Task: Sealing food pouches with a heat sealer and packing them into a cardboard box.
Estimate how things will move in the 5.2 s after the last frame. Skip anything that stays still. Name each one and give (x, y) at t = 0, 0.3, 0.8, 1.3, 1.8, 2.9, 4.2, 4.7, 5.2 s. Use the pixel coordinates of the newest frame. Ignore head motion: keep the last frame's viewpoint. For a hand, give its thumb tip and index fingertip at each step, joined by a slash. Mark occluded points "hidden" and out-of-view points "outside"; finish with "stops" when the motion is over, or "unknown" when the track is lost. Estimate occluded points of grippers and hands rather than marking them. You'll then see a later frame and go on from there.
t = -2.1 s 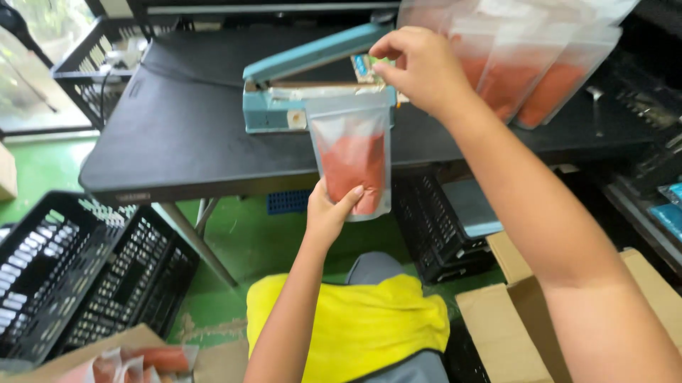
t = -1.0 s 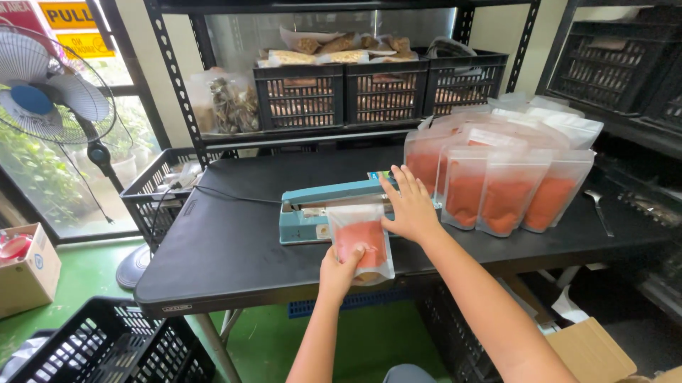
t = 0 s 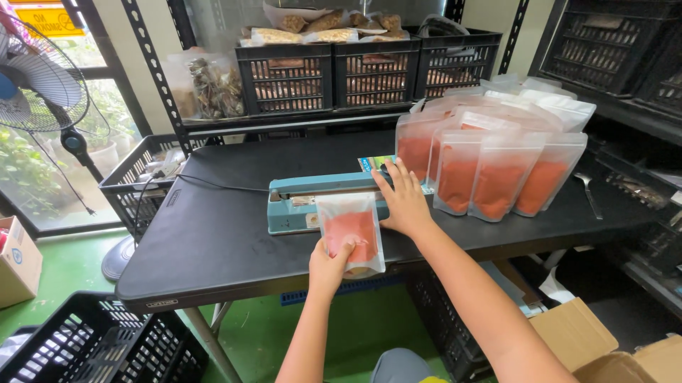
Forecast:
clear pouch of red powder: (350, 233) (351, 235) (350, 236) (347, 237) (347, 236) (454, 200) (516, 167) (516, 167) hidden
left hand: (361, 241)/(340, 236) (359, 242)/(339, 238) (356, 244)/(337, 240) (356, 244)/(337, 241) (355, 244)/(336, 242) (444, 229)/(417, 207) (461, 228)/(459, 214) (348, 262)/(346, 244) (198, 382)/(190, 365)
right hand: (384, 224)/(374, 171) (374, 219)/(374, 171) (377, 204)/(376, 174) (377, 203)/(376, 174) (375, 206)/(378, 174) (458, 161)/(457, 163) (487, 209)/(499, 179) (370, 238)/(374, 209) (226, 347)/(212, 322)

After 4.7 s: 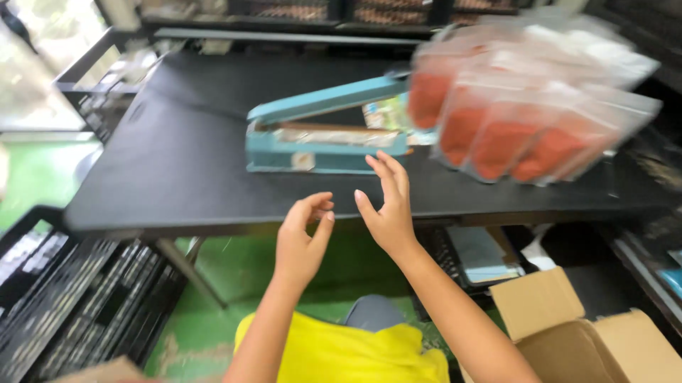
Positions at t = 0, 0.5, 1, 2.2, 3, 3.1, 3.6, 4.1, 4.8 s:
clear pouch of red powder: hidden hidden outside outside outside outside (228, 360) (317, 331) (365, 360)
yellow cloth with dark trim: (346, 353) (346, 353) (346, 353) (346, 353) (346, 353) (346, 353) (346, 353) (346, 353) outside
left hand: (329, 216)/(330, 197) (154, 324)/(145, 307) outside outside outside outside (201, 370)/(214, 365) (306, 338)/(304, 343) outside
right hand: (358, 193)/(367, 160) (188, 291)/(171, 265) outside outside outside outside/(135, 371) outside/(260, 326) (360, 355)/(355, 303) (458, 365)/(445, 363)

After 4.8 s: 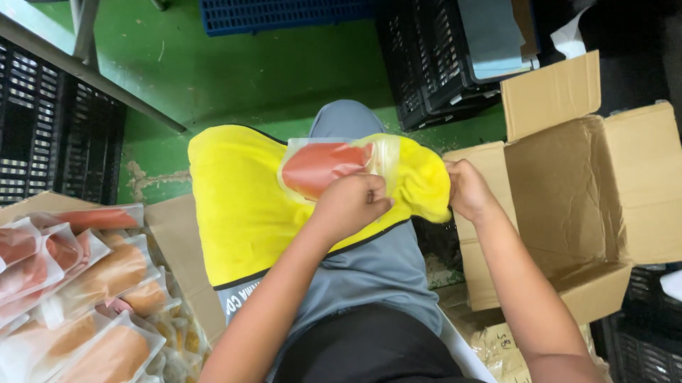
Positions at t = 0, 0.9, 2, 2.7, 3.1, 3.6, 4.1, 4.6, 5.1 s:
clear pouch of red powder: (336, 168) (334, 171) (331, 181) (333, 182) (328, 183) (326, 183) (321, 171) (300, 118) (331, 171)
yellow cloth with dark trim: (309, 202) (293, 203) (292, 204) (291, 202) (288, 204) (290, 204) (293, 202) (317, 198) (287, 204)
left hand: (388, 205)/(373, 205) (392, 213)/(375, 211) (383, 144)/(380, 148) (374, 144)/(373, 148) (373, 148)/(374, 146) (374, 145)/(375, 144) (360, 144)/(352, 136) (311, 153)/(315, 160) (388, 212)/(372, 209)
right hand: (442, 167)/(428, 166) (403, 177)/(404, 189) (393, 154)/(401, 130) (396, 157)/(394, 145) (411, 133)/(400, 137) (389, 149)/(386, 136) (390, 162)/(388, 150) (406, 150)/(400, 139) (391, 192)/(384, 178)

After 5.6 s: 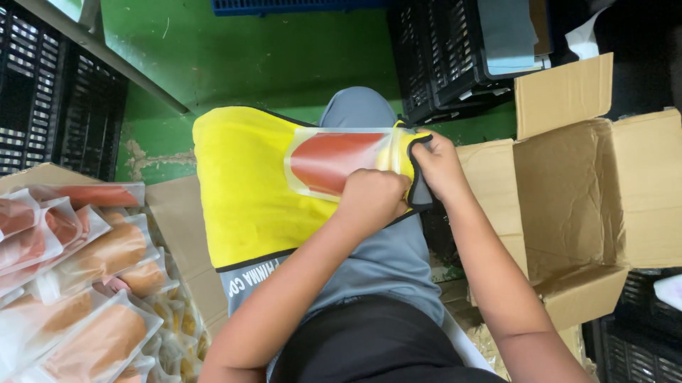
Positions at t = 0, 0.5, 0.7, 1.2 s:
left hand: (398, 201)/(392, 198) (395, 136)/(391, 138) (394, 140)/(389, 146) (390, 139)/(388, 142)
right hand: (413, 148)/(405, 138) (421, 159)/(414, 141) (419, 159)/(412, 141) (406, 159)/(401, 136)

